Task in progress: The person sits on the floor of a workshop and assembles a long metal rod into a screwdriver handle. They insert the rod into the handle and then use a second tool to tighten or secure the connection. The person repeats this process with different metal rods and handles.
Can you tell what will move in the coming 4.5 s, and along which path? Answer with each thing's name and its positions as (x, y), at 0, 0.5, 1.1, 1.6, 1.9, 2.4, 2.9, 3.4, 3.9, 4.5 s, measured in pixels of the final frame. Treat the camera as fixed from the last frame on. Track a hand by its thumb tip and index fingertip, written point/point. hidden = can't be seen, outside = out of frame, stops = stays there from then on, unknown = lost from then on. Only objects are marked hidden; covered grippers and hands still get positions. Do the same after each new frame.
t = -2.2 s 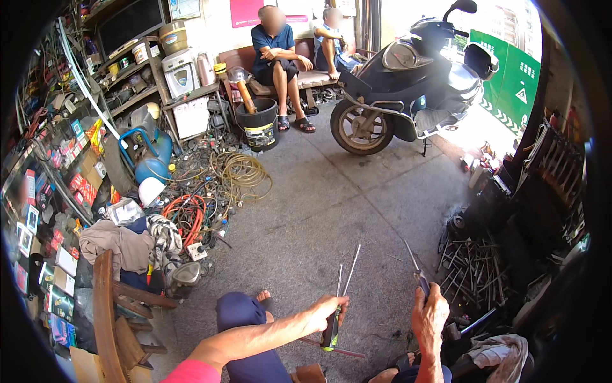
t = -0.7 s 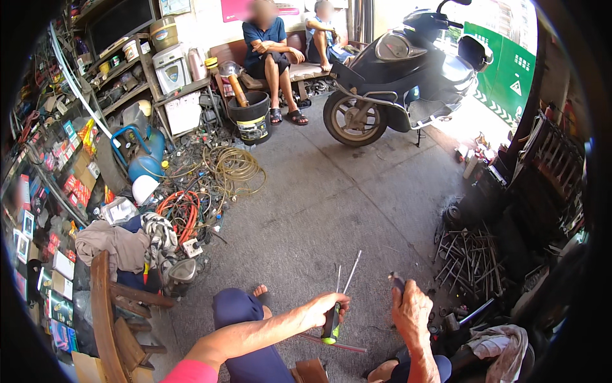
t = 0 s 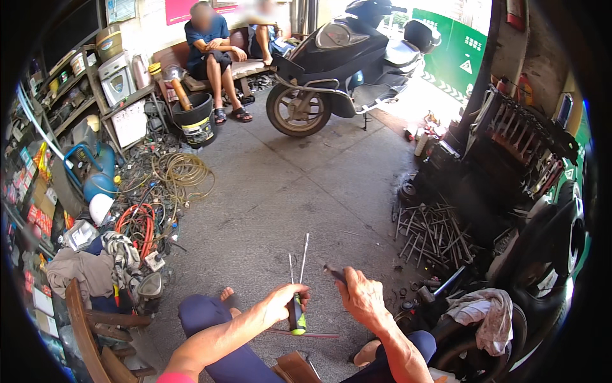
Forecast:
metal T-handle socket wrench: (300, 283) (304, 276) (310, 279) (307, 275) (307, 273) (306, 272) (300, 277) (300, 276) (304, 277) (304, 261)
green and black screwdriver: (295, 295) (296, 290) (300, 291) (298, 290) (300, 290) (298, 291) (300, 290) (304, 286) (333, 260) (364, 256)
purple-handled flathead screwdriver: (330, 270) (393, 223) (382, 254) (355, 270) (390, 247) (382, 244) (295, 295) (299, 289) (341, 268) (375, 257)
left hand: (307, 287)/(308, 291) (303, 277)/(306, 284) (308, 279)/(312, 287) (304, 276)/(312, 286) (306, 271)/(310, 289) (304, 267)/(309, 291) (302, 276)/(308, 283) (306, 274)/(312, 282) (302, 262)/(314, 277) (301, 260)/(312, 273)
right hand: (340, 283)/(350, 277) (402, 251)/(388, 248) (375, 263)/(384, 265) (359, 271)/(367, 269) (385, 255)/(392, 252) (376, 255)/(383, 252) (308, 305)/(313, 295) (306, 315)/(316, 286) (341, 284)/(348, 262) (368, 278)/(372, 267)

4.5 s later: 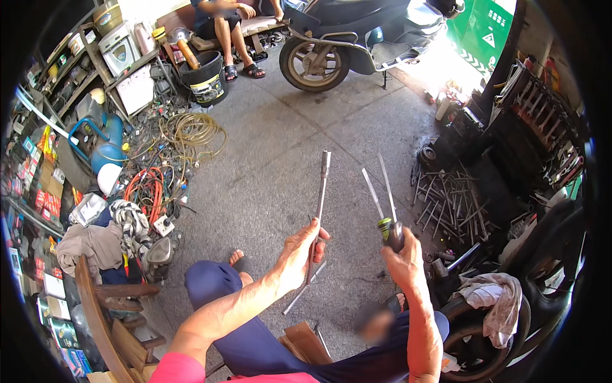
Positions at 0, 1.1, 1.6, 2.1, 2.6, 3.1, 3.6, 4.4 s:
metal T-handle socket wrench: (317, 225) (307, 237) (303, 236) (316, 255) (321, 249) (312, 233) (333, 238) (351, 267)
green and black screwdriver: (383, 222) (425, 64) (383, 171) (358, 236) (316, 258) (309, 243) (313, 248) (318, 254)
purple-handled flathead screwdriver: (395, 224) (441, 67) (396, 169) (364, 234) (314, 263) (302, 250) stops
left hand: (314, 224)/(326, 239) (307, 226)/(316, 240) (303, 229)/(309, 238) (319, 236)/(323, 253) (316, 241)/(329, 249) (307, 224)/(320, 232) (311, 230)/(325, 240) (315, 240)/(323, 244)
right hand: (386, 247)/(391, 235) (437, 81)/(441, 78) (405, 190)/(403, 180) (364, 243)/(369, 240) (321, 282)/(328, 264) (334, 259)/(325, 277) (329, 272)/(341, 276) (368, 286)/(375, 287)

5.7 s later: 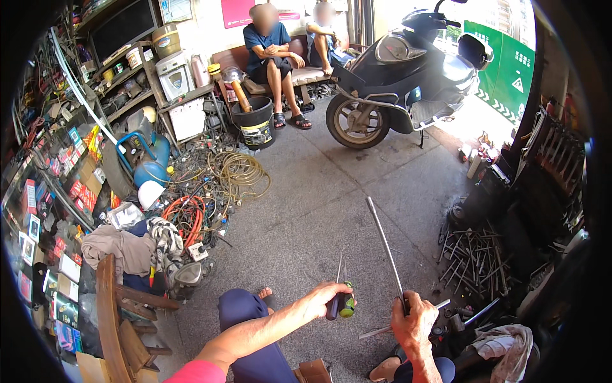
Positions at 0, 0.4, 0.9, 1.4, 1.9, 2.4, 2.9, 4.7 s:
metal T-handle socket wrench: (392, 261) (381, 310) (382, 305) (387, 282) (381, 316) (385, 334) (394, 342) (384, 288)
right hand: (400, 302)/(405, 301) (389, 329)/(395, 327) (392, 320)/(398, 323) (398, 314)/(403, 319) (393, 329)/(394, 330) (389, 342)/(390, 339) (386, 341)/(389, 339) (405, 303)/(397, 307)

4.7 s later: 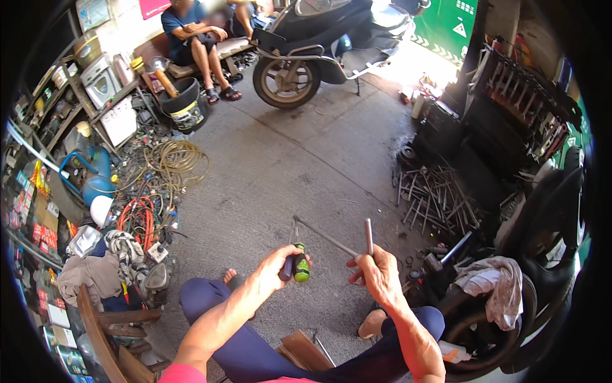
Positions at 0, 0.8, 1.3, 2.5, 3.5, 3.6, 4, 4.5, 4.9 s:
metal T-handle socket wrench: (335, 243) (302, 253) (303, 253) (315, 247) (303, 228) (301, 223) (301, 242) (247, 214) (220, 220)
green and black screwdriver: (299, 249) (311, 246) (313, 253) (325, 257) (347, 244) (354, 239) (379, 229) (400, 263) (388, 273)
purple-handled flathead screwdriver: (290, 254) (298, 251) (300, 255) (313, 262) (332, 248) (339, 243) (360, 231) (374, 281) (361, 297)
left hand: (299, 249)/(301, 249) (306, 243)/(315, 246) (307, 245)/(316, 256) (319, 270)/(329, 269) (303, 252)/(306, 246) (303, 252)/(306, 243) (307, 246)/(307, 259) (279, 214)/(254, 218) (253, 226)/(219, 222)
right hand: (362, 256)/(356, 261) (316, 292)/(322, 289) (306, 279)/(307, 286) (305, 283)/(308, 278) (333, 270)/(336, 264) (338, 263)/(341, 259) (370, 261)/(359, 249) (399, 308)/(381, 283) (386, 319)/(369, 296)

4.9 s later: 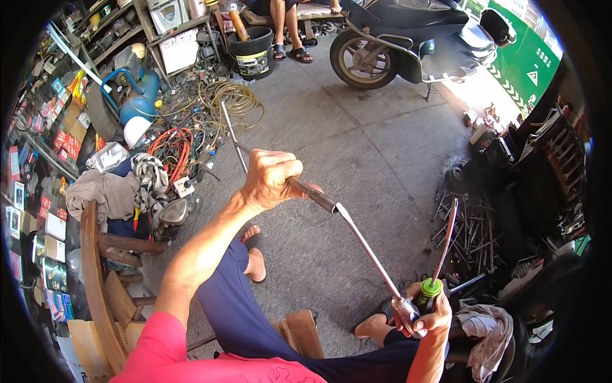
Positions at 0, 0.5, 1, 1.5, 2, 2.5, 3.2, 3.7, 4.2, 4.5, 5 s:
metal T-handle socket wrench: (285, 176) (276, 192) (283, 193) (287, 197) (283, 166) (273, 135) (287, 169) (276, 154) (265, 157) (284, 196) (329, 210)
green and black screwdriver: (432, 284) (421, 295) (421, 299) (386, 306) (352, 312) (349, 307) (353, 302) (352, 295) (363, 282) (375, 267) (378, 251)
purple-handled flathead screwdriver: (400, 300) (391, 310) (391, 312) (367, 313) (347, 295) (345, 286) (352, 287) (351, 283) (359, 272) (362, 268) (358, 246)
left hand: (320, 194)/(284, 178) (307, 202)/(274, 196) (314, 203)/(283, 198) (320, 206)/(292, 207) (324, 184)/(301, 165) (287, 149)/(256, 105) (258, 130)/(285, 141) (267, 140)/(276, 131) (262, 141)/(264, 129) (301, 165)/(306, 161) (342, 204)/(342, 202)
right hand: (415, 329)/(407, 301) (408, 332)/(400, 313) (408, 334)/(399, 315) (372, 335)/(369, 317) (346, 309)/(357, 301) (343, 299)/(355, 292) (349, 305)/(361, 295) (352, 300)/(363, 290) (361, 288)/(370, 287) (356, 283)/(363, 281) (353, 266)/(358, 261)

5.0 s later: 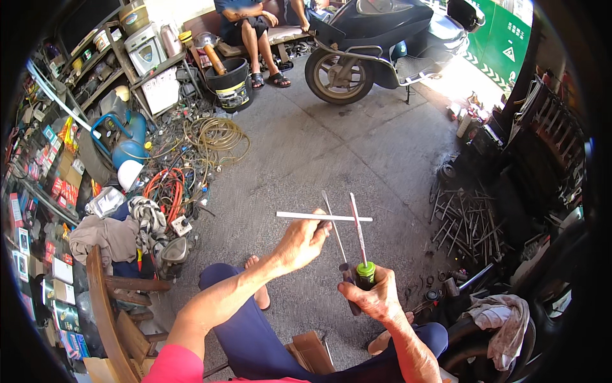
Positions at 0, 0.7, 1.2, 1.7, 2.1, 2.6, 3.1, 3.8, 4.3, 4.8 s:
metal T-handle socket wrench: (314, 236) (319, 236) (299, 224) (317, 241) (334, 259) (341, 260) (335, 248) (325, 254) (335, 267) (333, 253)
green and black screwdriver: (365, 268) (372, 271) (377, 269) (373, 275) (376, 277) (380, 270) (395, 273) (397, 272) (369, 275) (360, 278)
purple-handled flathead screwdriver: (345, 266) (350, 268) (358, 270) (351, 274) (354, 273) (359, 268) (365, 273) (373, 263) (349, 274) (347, 277)
left hand: (326, 227)/(325, 225) (331, 232)/(334, 226) (314, 213)/(312, 205) (332, 233)/(330, 225) (347, 254)/(349, 241) (347, 245)/(349, 236) (342, 238)/(344, 230) (323, 220)/(327, 217) (318, 220)/(324, 226) (319, 222)/(326, 227)
right hand: (342, 287)/(348, 281) (345, 288)/(349, 278) (353, 285)/(358, 285) (345, 296)/(351, 289) (349, 296)/(355, 290) (353, 287)/(357, 281) (363, 293)/(364, 287) (365, 283)/(369, 277) (347, 292)/(345, 283) (340, 293)/(345, 292)

